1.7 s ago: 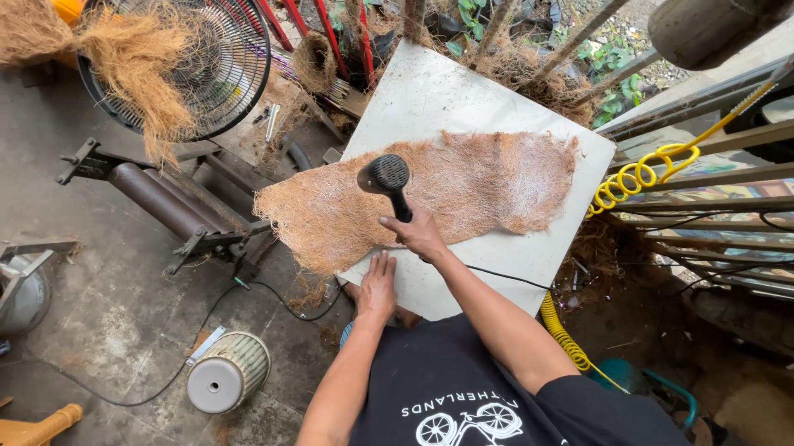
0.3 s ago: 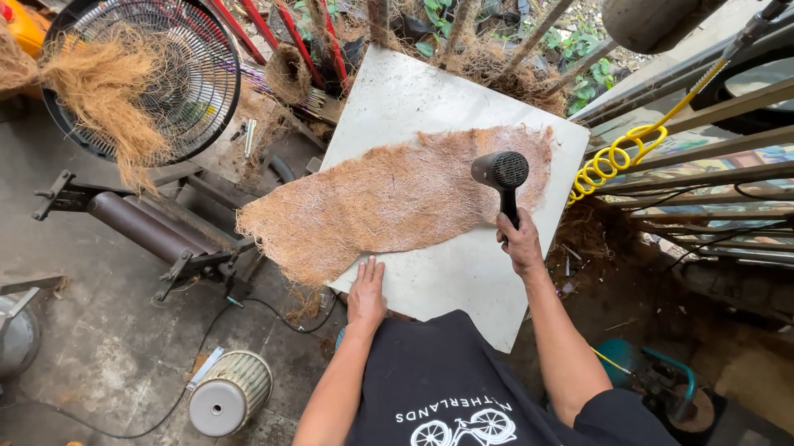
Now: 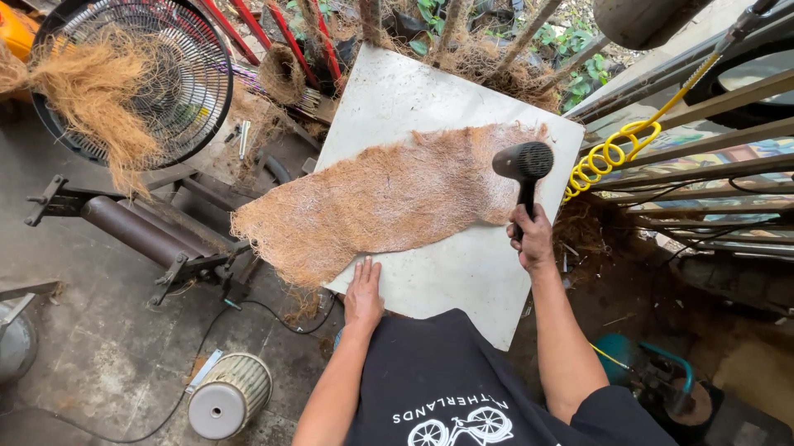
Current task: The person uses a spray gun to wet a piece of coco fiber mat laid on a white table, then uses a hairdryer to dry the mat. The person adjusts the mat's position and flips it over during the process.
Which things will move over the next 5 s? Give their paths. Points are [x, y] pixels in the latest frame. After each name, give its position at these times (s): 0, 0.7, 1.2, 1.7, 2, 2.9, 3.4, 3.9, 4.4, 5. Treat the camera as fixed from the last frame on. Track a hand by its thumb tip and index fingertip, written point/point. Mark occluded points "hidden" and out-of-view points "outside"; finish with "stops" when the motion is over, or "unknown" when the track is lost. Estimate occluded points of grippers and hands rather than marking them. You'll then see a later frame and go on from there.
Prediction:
black hairdryer: [525, 166] [557, 161] [556, 155] [559, 151] [556, 151] [508, 185] [545, 183] [522, 188] [475, 213] [422, 215]
right hand: [517, 203]/[520, 211] [547, 195]/[537, 205] [546, 190]/[535, 201] [546, 186]/[536, 195] [543, 185]/[533, 195] [508, 219]/[504, 229] [535, 216]/[530, 226] [519, 222]/[514, 231] [483, 246]/[482, 254] [436, 251]/[439, 258]

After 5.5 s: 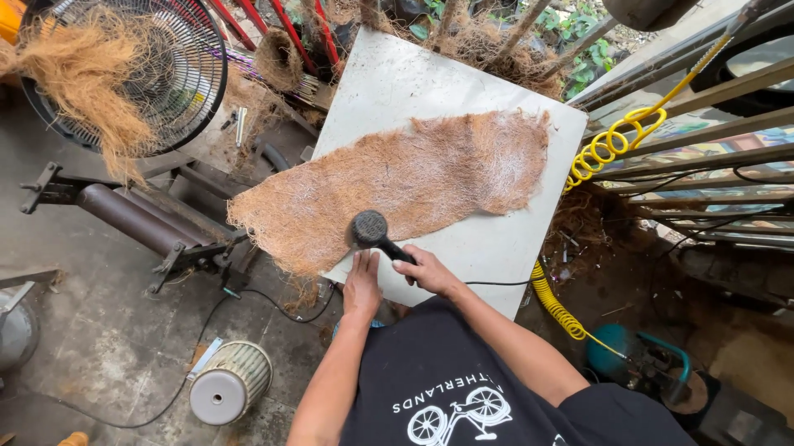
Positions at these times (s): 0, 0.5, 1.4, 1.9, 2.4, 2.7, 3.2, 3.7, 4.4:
black hairdryer: [372, 232] [326, 228] [412, 165] [321, 194] [399, 188] [485, 174] [479, 198] [540, 179] [552, 179]
right hand: [392, 263]/[399, 267] [355, 258]/[364, 256] [417, 201]/[416, 209] [342, 229]/[353, 233] [411, 224]/[415, 228] [486, 213]/[484, 215] [485, 234]/[486, 244] [534, 217]/[528, 225] [544, 214]/[535, 225]

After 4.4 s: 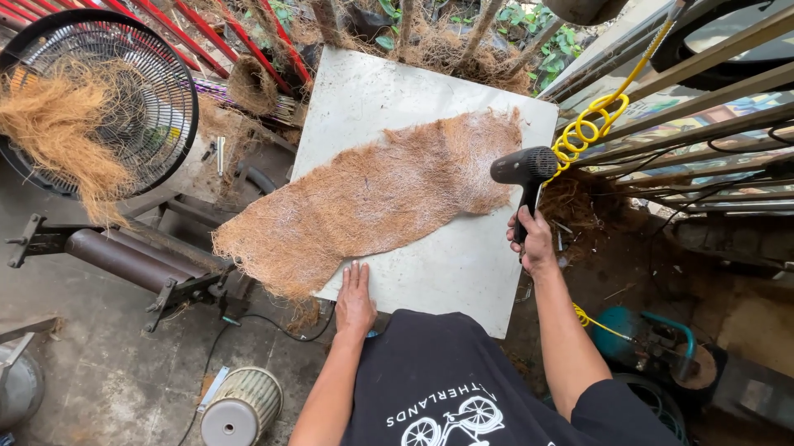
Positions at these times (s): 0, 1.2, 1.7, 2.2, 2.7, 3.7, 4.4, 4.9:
black hairdryer: [526, 171] [506, 152] [506, 185] [475, 199] [515, 186] [513, 173] [426, 178] [440, 164]
right hand: [523, 206]/[515, 218] [509, 187]/[505, 198] [511, 217]/[506, 229] [488, 232]/[485, 241] [512, 220]/[507, 232] [513, 207]/[508, 218] [439, 212]/[439, 218] [446, 203]/[446, 209]

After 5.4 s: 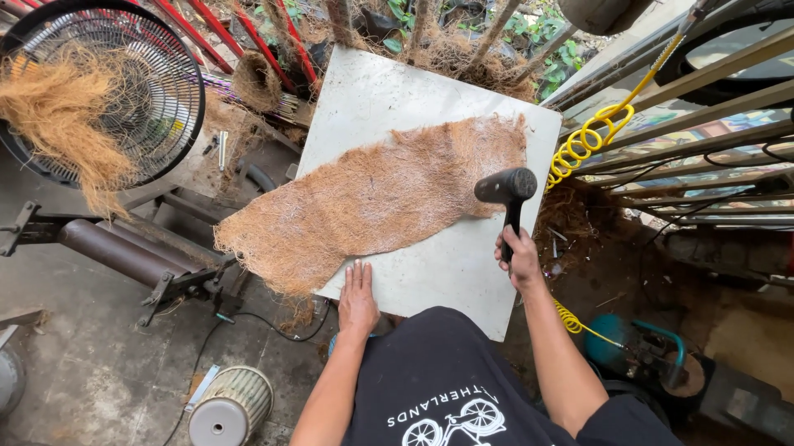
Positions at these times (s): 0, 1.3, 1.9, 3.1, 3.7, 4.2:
black hairdryer: [509, 190] [405, 192] [519, 190] [514, 159] [454, 164] [535, 173]
right hand: [507, 225]/[502, 234] [421, 228]/[424, 234] [511, 223]/[506, 234] [502, 194]/[497, 203] [461, 201]/[461, 208] [525, 208]/[519, 218]

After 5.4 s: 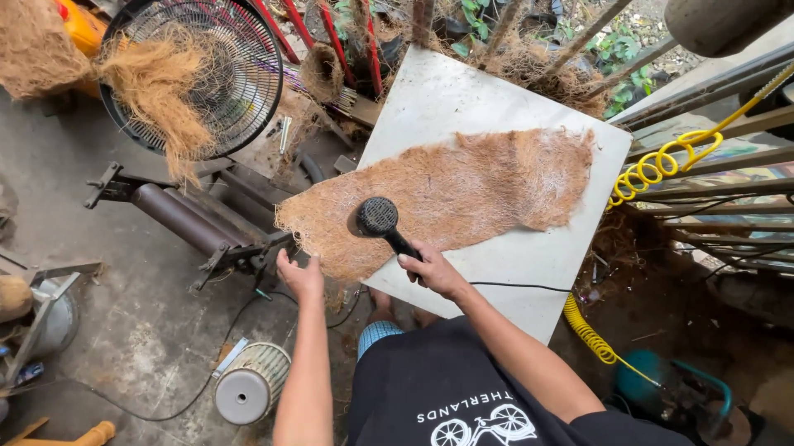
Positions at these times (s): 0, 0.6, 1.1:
black hairdryer: [378, 221] [453, 188] [626, 225]
left hand: [320, 258]/[288, 250] [314, 231]/[308, 225] [340, 202]/[335, 195]
right hand: [397, 257]/[404, 262] [452, 236]/[452, 228] [583, 262]/[593, 246]

